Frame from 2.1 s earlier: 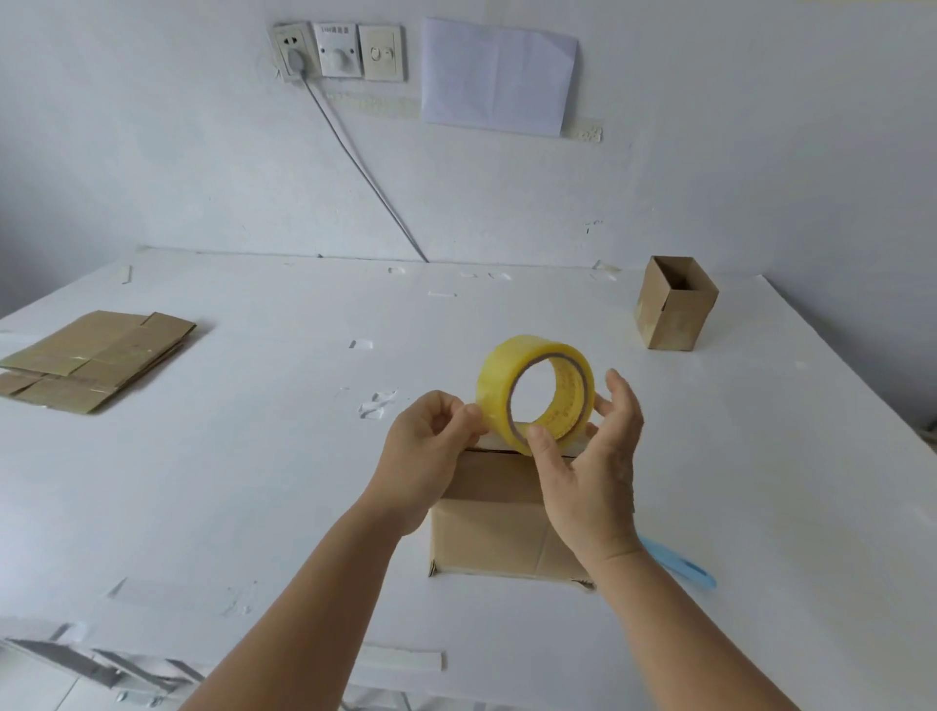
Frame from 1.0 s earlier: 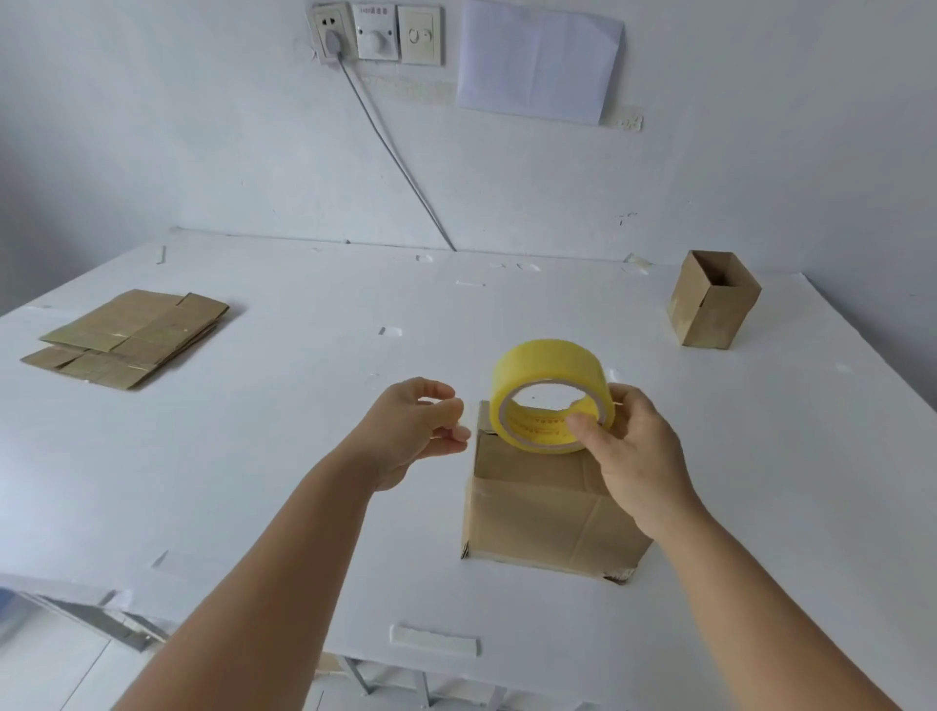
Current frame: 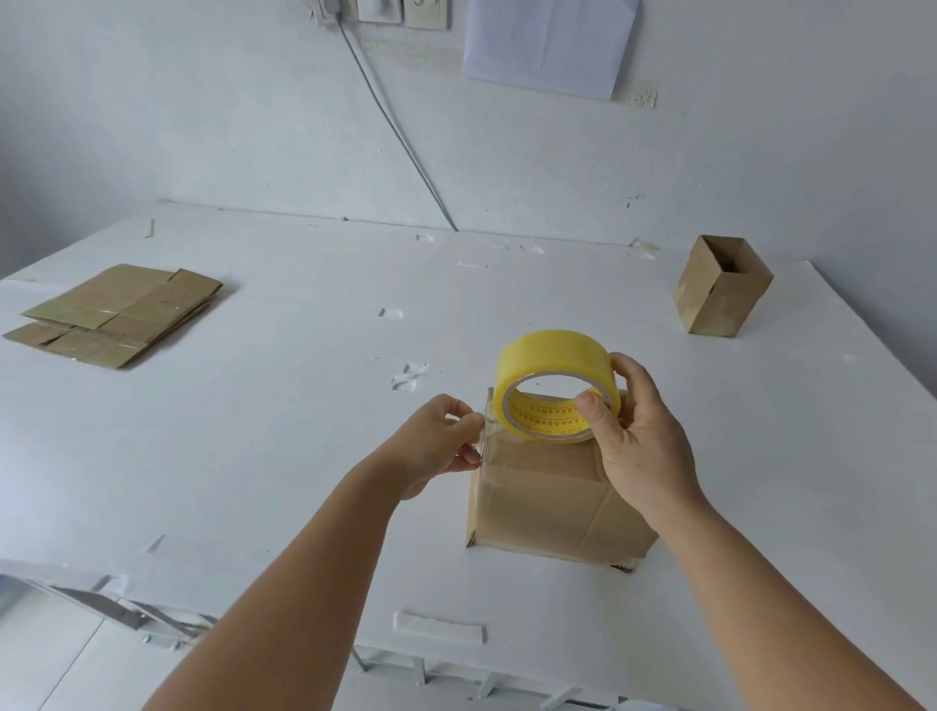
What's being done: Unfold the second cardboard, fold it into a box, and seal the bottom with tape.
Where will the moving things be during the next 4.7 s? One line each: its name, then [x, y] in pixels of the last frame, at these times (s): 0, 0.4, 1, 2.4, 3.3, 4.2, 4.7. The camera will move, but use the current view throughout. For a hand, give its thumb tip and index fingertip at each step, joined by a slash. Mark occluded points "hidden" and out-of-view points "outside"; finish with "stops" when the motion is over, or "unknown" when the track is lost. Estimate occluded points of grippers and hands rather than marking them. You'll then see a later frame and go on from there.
yellow tape roll: [555, 386] [556, 384] [551, 383] [745, 469] [722, 488] [742, 512] [743, 513]
closed cardboard box: [553, 490] [553, 490] [557, 488] [572, 474] [552, 465] [556, 468] [580, 508]
left hand: [482, 418]/[476, 423] [486, 400]/[496, 412] [559, 473]/[540, 373] [567, 478]/[531, 384] [693, 522]/[674, 393] [742, 509]/[691, 419] [732, 496]/[731, 484]
right hand: [583, 390]/[596, 357] [581, 389]/[599, 358] [574, 389]/[586, 363] [712, 415]/[702, 411] [684, 437]/[677, 439] [707, 476]/[708, 478] [749, 462]/[733, 468]

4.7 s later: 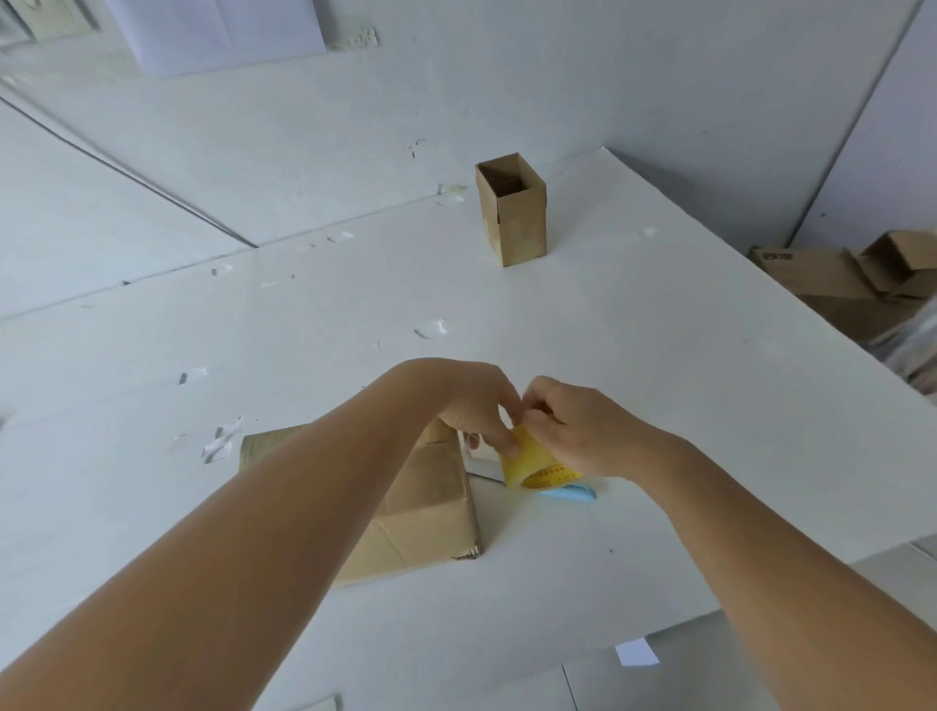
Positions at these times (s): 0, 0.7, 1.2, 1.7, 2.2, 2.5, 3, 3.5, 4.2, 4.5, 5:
yellow tape roll: [539, 459] [531, 405] [535, 383] [542, 406] [549, 400] [553, 399] [555, 386] [552, 385] [534, 357] [508, 313] [331, 333]
closed cardboard box: [388, 501] [388, 501] [388, 501] [388, 501] [388, 501] [388, 501] [388, 501] [388, 501] [388, 501] [382, 523] [352, 525]
blue-handled knife: [545, 490] [545, 490] [536, 493] [578, 538] [509, 504] [493, 480] [523, 481] [562, 533] stops
left hand: [520, 450]/[528, 431] [498, 415]/[507, 409] [501, 401]/[508, 396] [509, 414]/[518, 408] [513, 412]/[524, 403] [518, 415]/[526, 395] [519, 404]/[525, 390] [521, 402]/[521, 386] [508, 382]/[510, 379] [486, 344]/[491, 337] [326, 386]/[331, 375]
right hand: [527, 407]/[520, 417] [597, 411]/[581, 396] [565, 494]/[557, 486] [603, 535]/[629, 564] [547, 478]/[573, 525] [540, 478]/[537, 492] [542, 482]/[553, 499] [459, 418]/[453, 455] [464, 420]/[462, 442] [456, 434]/[461, 455] [442, 451]/[471, 480]

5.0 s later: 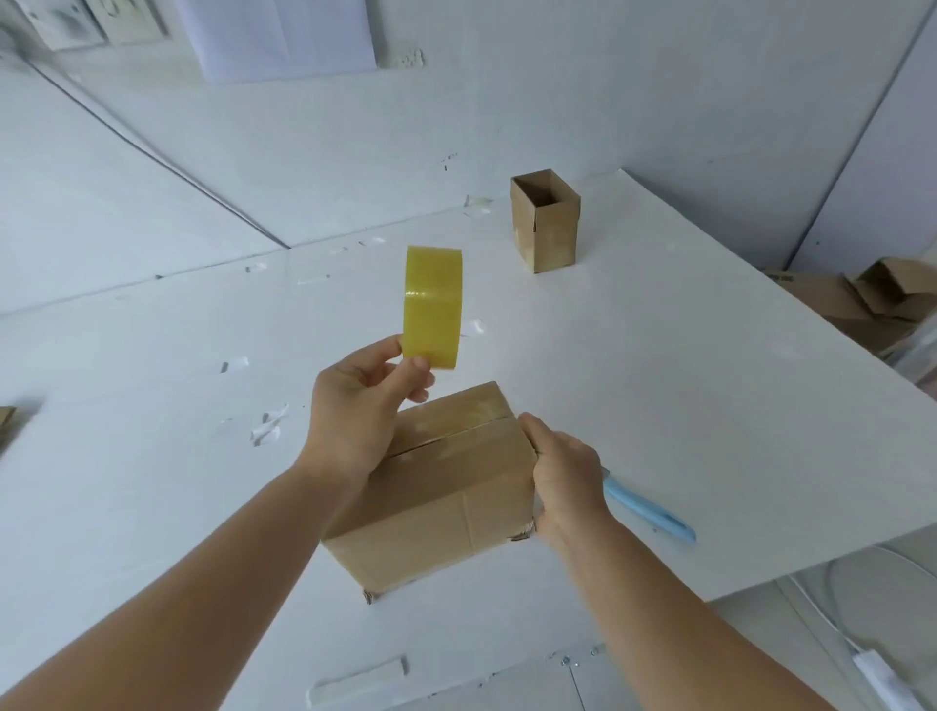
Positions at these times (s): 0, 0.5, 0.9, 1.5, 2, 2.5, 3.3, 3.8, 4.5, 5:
yellow tape roll: [432, 306] [434, 326] [434, 323] [352, 328] [348, 337] [390, 309] [419, 323] [460, 357] [458, 382] [459, 395]
closed cardboard box: [433, 488] [430, 491] [429, 492] [403, 502] [383, 487] stops
left hand: [422, 356]/[432, 343] [420, 365]/[426, 355] [420, 365]/[430, 356] [355, 369]/[373, 370] [316, 376]/[330, 380] [353, 360]/[361, 374] [308, 374]/[289, 383] [298, 390]/[281, 395] [303, 400]/[285, 404] [342, 407]/[339, 422]
right hand: [511, 425]/[539, 452] [519, 420]/[534, 439] [512, 412]/[506, 395] [445, 350]/[422, 375] [366, 261]/[359, 294] [401, 259]/[386, 243] [406, 267]/[389, 278] [430, 327]/[432, 336] [428, 348]/[432, 357] [429, 360]/[429, 370]

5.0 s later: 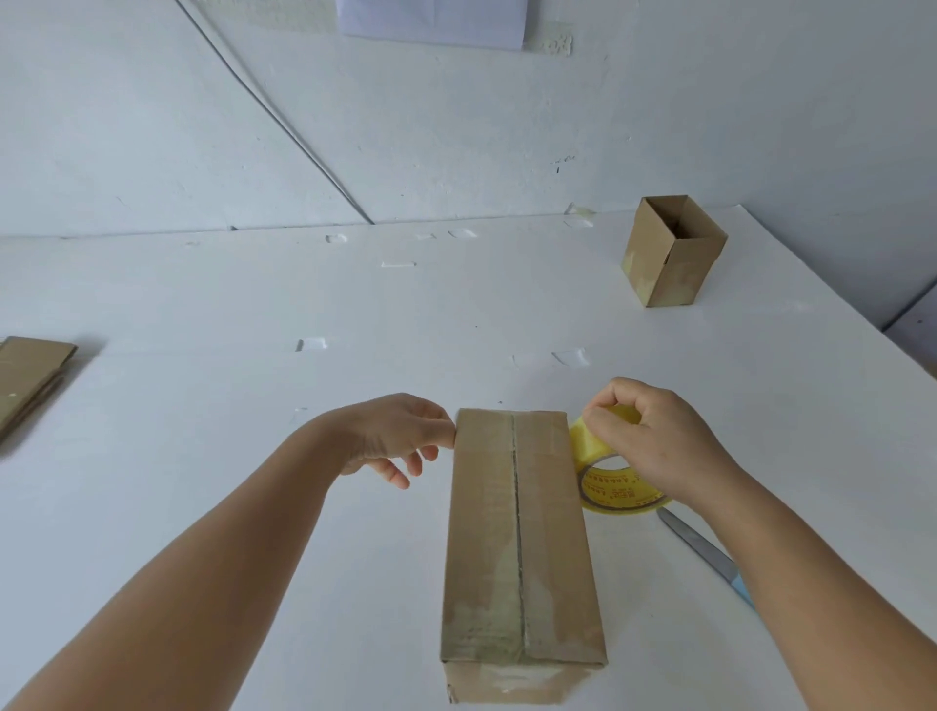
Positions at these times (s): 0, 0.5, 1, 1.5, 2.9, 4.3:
yellow tape roll: [621, 462] [614, 467] [614, 471] [621, 473] [670, 457] [678, 447]
closed cardboard box: [518, 551] [518, 551] [513, 569] [509, 565] [536, 578] [536, 578]
blue-handled knife: [722, 564] [722, 564] [722, 564] [722, 564] [694, 530] [653, 502]
left hand: [467, 439]/[458, 456] [486, 393]/[479, 372] [594, 448]/[564, 351] [582, 459]/[574, 398] [626, 462]/[634, 458] [644, 447]/[654, 436]
right hand: [587, 411]/[585, 423] [586, 411]/[584, 424] [581, 408]/[580, 422] [600, 426]/[605, 447] [700, 527]/[707, 506] [681, 523]/[668, 524]

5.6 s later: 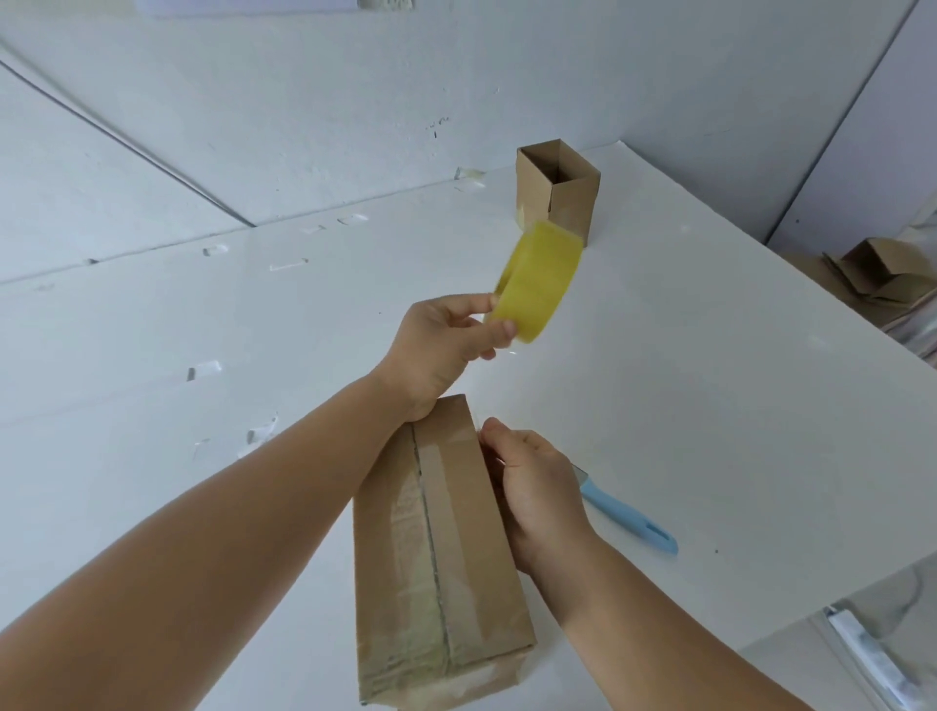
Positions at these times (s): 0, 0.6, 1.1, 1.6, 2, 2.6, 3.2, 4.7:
yellow tape roll: [536, 281] [379, 302] [293, 361] [312, 271] [353, 284] [461, 382] [532, 415] [539, 492]
closed cardboard box: [436, 548] [436, 548] [416, 577] [425, 458] [416, 472] stops
left hand: [513, 330]/[515, 309] [380, 365]/[377, 343] [320, 421]/[321, 393] [344, 323]/[346, 308] [325, 343]/[338, 319] [385, 430]/[383, 441] [331, 488]/[335, 481] [358, 519]/[335, 519]
right hand: [474, 426]/[475, 445] [463, 451]/[495, 481] [433, 452]/[431, 398] [428, 352]/[436, 317] [400, 265]/[424, 234] [511, 306]/[447, 306] [480, 349]/[505, 380] [503, 435]/[528, 461]

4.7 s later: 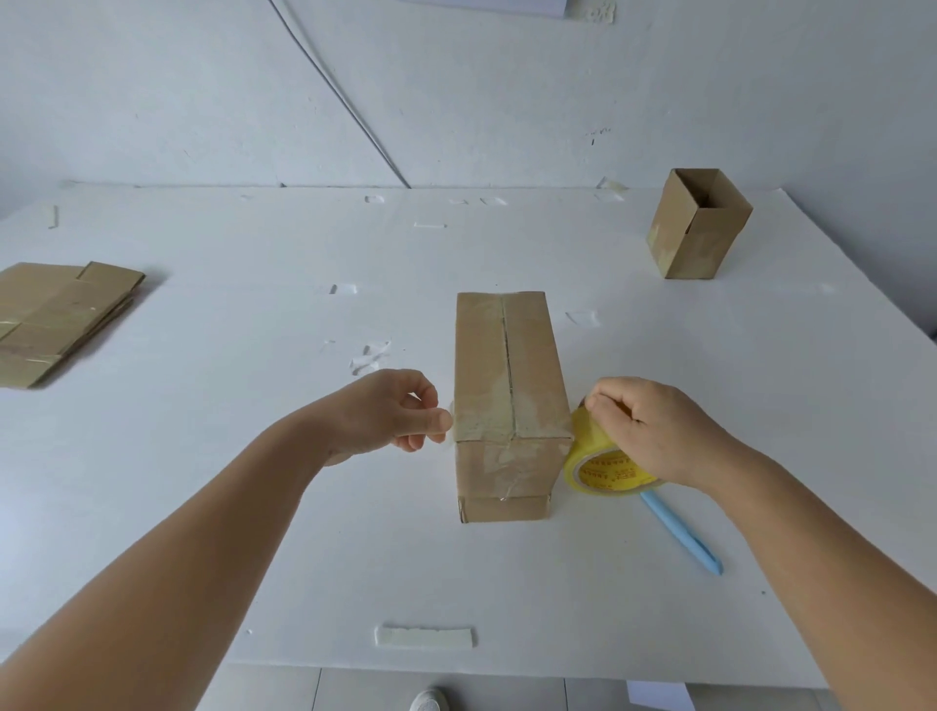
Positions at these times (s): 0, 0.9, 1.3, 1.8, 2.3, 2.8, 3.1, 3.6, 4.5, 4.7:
yellow tape roll: [611, 453] [602, 453] [601, 453] [604, 447] [628, 451] [634, 440] [640, 438] [673, 407] stops
closed cardboard box: [508, 403] [508, 403] [508, 403] [501, 400] [494, 399] [486, 409] stops
blue-handled knife: [662, 512] [662, 512] [662, 512] [662, 512] [662, 512] [662, 512] [662, 512] [662, 512] [653, 534] [679, 541]
left hand: [452, 422]/[435, 415] [473, 444]/[447, 387] [481, 463]/[423, 392] [574, 432]/[577, 362] [579, 427]/[580, 374] [624, 384]/[617, 366] [624, 432]/[624, 433] [631, 411]/[639, 410] stops
right hand: [592, 397]/[607, 427] [586, 392]/[597, 420] [583, 393]/[610, 424] [594, 395]/[590, 412] [602, 409]/[609, 421] [624, 386]/[643, 423] [646, 381]/[642, 401] [744, 440]/[726, 424] [664, 550]/[652, 539] [685, 558]/[679, 545]

